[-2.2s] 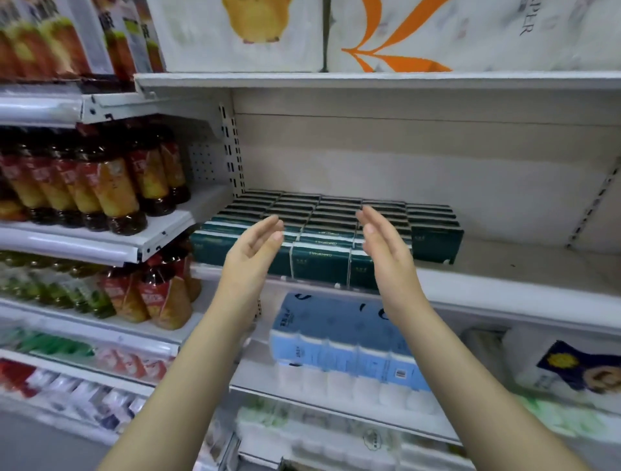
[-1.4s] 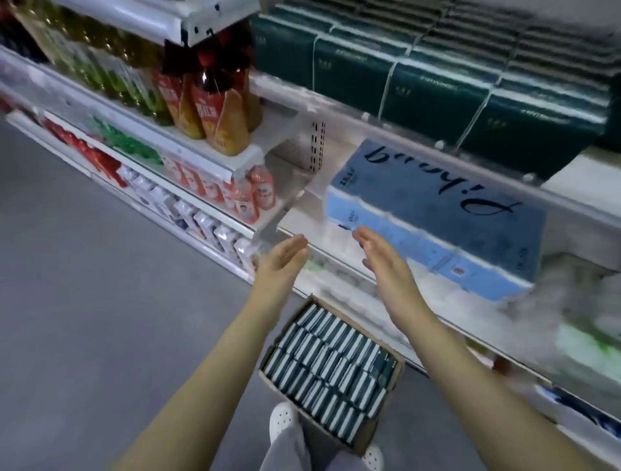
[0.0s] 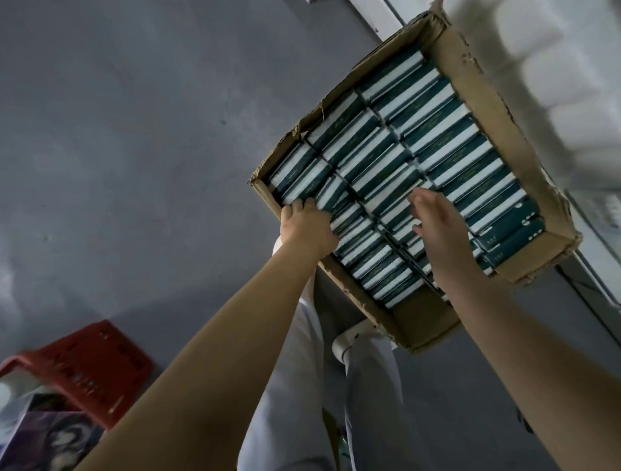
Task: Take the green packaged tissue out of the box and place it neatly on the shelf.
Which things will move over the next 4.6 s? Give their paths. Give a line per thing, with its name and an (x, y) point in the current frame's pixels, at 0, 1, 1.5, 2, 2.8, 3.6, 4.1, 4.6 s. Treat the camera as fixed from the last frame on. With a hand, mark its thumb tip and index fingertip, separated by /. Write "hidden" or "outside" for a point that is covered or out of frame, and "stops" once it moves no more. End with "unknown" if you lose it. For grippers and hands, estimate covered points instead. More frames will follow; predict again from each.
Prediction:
green tissue pack: (308, 185) (422, 207) (425, 207) (555, 217) hidden hidden hidden hidden
green tissue pack: hidden (313, 179) (319, 180) (396, 184) hidden hidden hidden hidden
left hand: (333, 229)/(327, 213) (322, 208)/(314, 199) (317, 212)/(312, 205) (393, 224)/(379, 213) unknown
right hand: (418, 193)/(409, 190) (436, 201)/(439, 198) (441, 201)/(443, 197) (583, 218)/(577, 213) unknown

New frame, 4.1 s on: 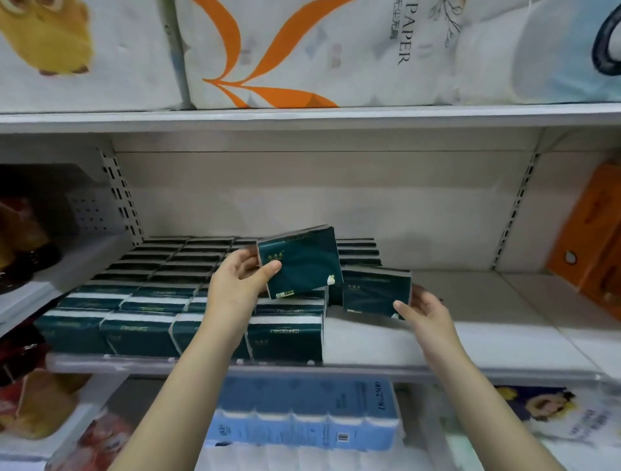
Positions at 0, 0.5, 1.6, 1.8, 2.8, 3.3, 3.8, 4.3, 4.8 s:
green tissue pack: (376, 290) (358, 299) (359, 284) stops
green tissue pack: (300, 262) (308, 259) (340, 267) (359, 275) (359, 310) stops
left hand: (276, 262)/(267, 249) (288, 258)/(275, 246) (318, 263)/(306, 252) (334, 270)/(326, 259) (307, 301)/(310, 287) (292, 294)/(292, 266) (139, 452)/(140, 392) outside outside
right hand: (394, 302)/(400, 283) (371, 310)/(372, 289) (388, 259)/(396, 236) (374, 279)/(377, 254) (361, 319)/(383, 266) (360, 294)/(403, 248) (202, 407)/(222, 352) outside outside

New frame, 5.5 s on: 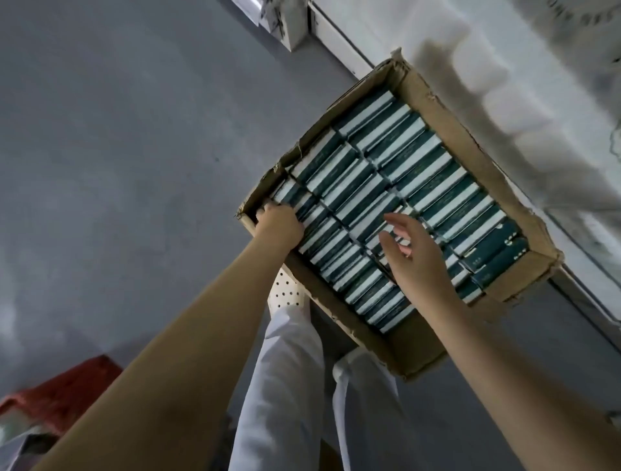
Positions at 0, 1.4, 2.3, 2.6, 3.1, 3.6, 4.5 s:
green tissue pack: (284, 193) (401, 196) (434, 191) hidden hidden hidden hidden
green tissue pack: hidden (320, 153) (309, 152) (431, 73) hidden hidden hidden
left hand: (299, 221)/(283, 213) (326, 178)/(322, 175) (314, 183)/(317, 182) (434, 171)/(437, 142) unknown
right hand: (382, 231)/(383, 212) (422, 192)/(424, 195) (459, 190)/(457, 196) unknown

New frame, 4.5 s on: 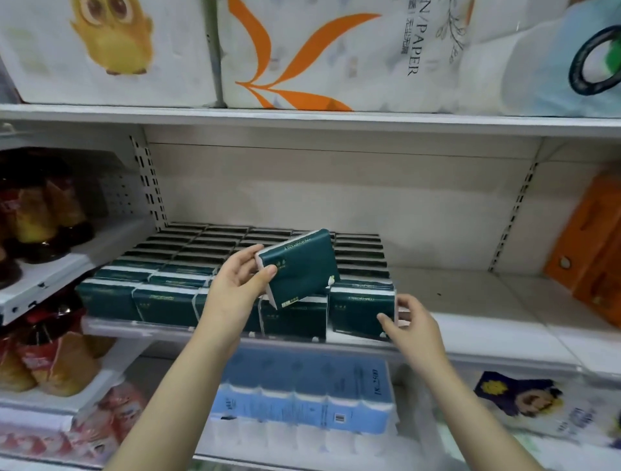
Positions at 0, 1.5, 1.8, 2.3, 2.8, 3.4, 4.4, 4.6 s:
green tissue pack: (361, 313) (366, 290) stops
green tissue pack: (298, 267) (368, 319) stops
left hand: (272, 269)/(266, 247) (346, 315)/(344, 280) (344, 308)/(343, 277) (333, 335)/(342, 296) (358, 322)/(349, 272) (261, 318)/(249, 272) outside outside
right hand: (378, 315)/(388, 298) (384, 325)/(391, 290) (380, 319)/(386, 287) (377, 321)/(383, 289) (375, 324)/(384, 290) (322, 321)/(329, 281) outside outside

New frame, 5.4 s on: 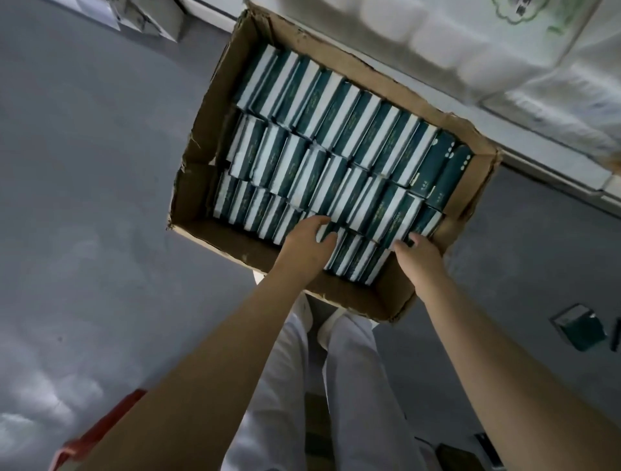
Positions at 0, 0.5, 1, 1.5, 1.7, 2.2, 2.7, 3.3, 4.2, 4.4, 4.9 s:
green tissue pack: (424, 224) (424, 233) (357, 233) (332, 227) (332, 225) (327, 224) hidden hidden hidden hidden hidden
green tissue pack with white stripe: (404, 218) (404, 219) (405, 220) (406, 221) (405, 221) (457, 227) hidden hidden hidden hidden hidden
left hand: (334, 229)/(329, 216) (344, 240)/(341, 226) (337, 222)/(329, 206) (310, 239)/(300, 235) (309, 240)/(300, 236) (299, 272)/(271, 240) unknown
right hand: (398, 238)/(412, 230) (420, 247)/(420, 240) (388, 235)/(397, 215) (388, 251)/(387, 233) (386, 249)/(389, 230) (466, 277)/(512, 240) unknown

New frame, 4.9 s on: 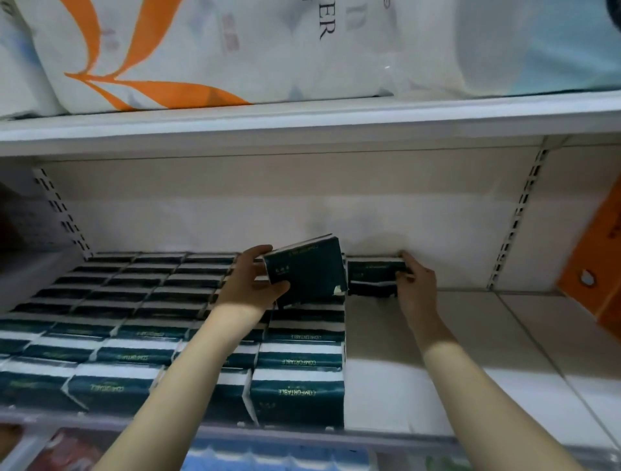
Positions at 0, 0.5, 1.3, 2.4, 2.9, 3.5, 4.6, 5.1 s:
green tissue pack: (306, 270) (333, 267) (379, 288) (365, 305) (365, 305) hidden hidden hidden
left hand: (285, 283)/(273, 249) (313, 277)/(302, 242) (318, 302)/(320, 284) (279, 294)/(280, 266) outside outside outside outside
right hand: (401, 273)/(398, 253) (400, 244)/(393, 238) (387, 295)/(398, 270) (368, 259)/(387, 237) (106, 427)/(123, 374) outside outside outside

